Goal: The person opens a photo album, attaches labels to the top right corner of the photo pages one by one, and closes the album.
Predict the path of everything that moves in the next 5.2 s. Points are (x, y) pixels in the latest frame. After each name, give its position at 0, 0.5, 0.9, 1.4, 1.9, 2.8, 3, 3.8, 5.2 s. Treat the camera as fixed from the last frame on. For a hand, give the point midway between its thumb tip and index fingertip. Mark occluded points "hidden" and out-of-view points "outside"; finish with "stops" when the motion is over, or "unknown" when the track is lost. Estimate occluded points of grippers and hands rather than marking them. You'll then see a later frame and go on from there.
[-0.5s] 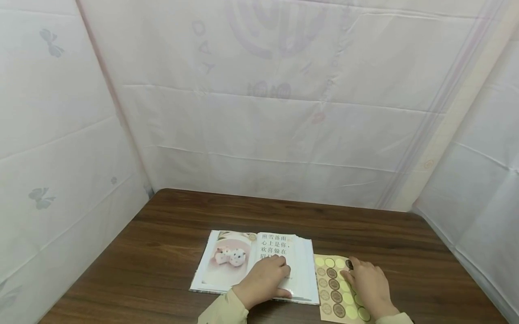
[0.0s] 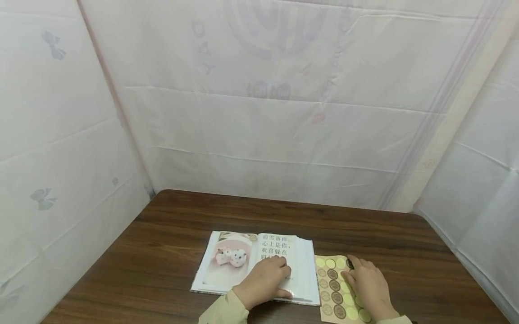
left hand: (283, 291) (287, 284) (315, 264) (329, 258) (331, 257) stops

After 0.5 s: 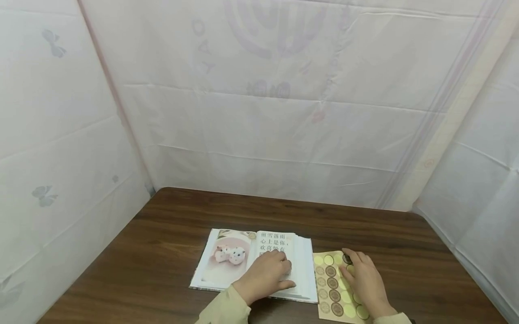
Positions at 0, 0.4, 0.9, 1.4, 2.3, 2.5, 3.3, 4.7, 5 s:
left hand: (285, 282) (313, 262) (327, 256) (330, 256) stops

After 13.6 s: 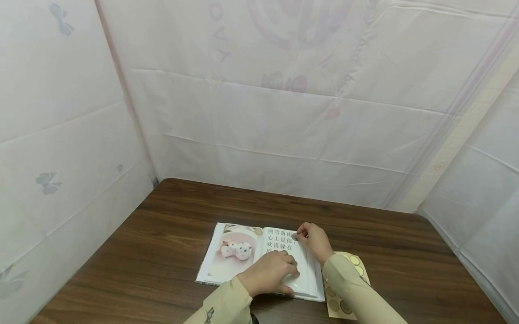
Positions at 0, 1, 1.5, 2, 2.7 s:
right hand: (292, 237) (297, 252) (298, 255) (296, 260) (296, 261)

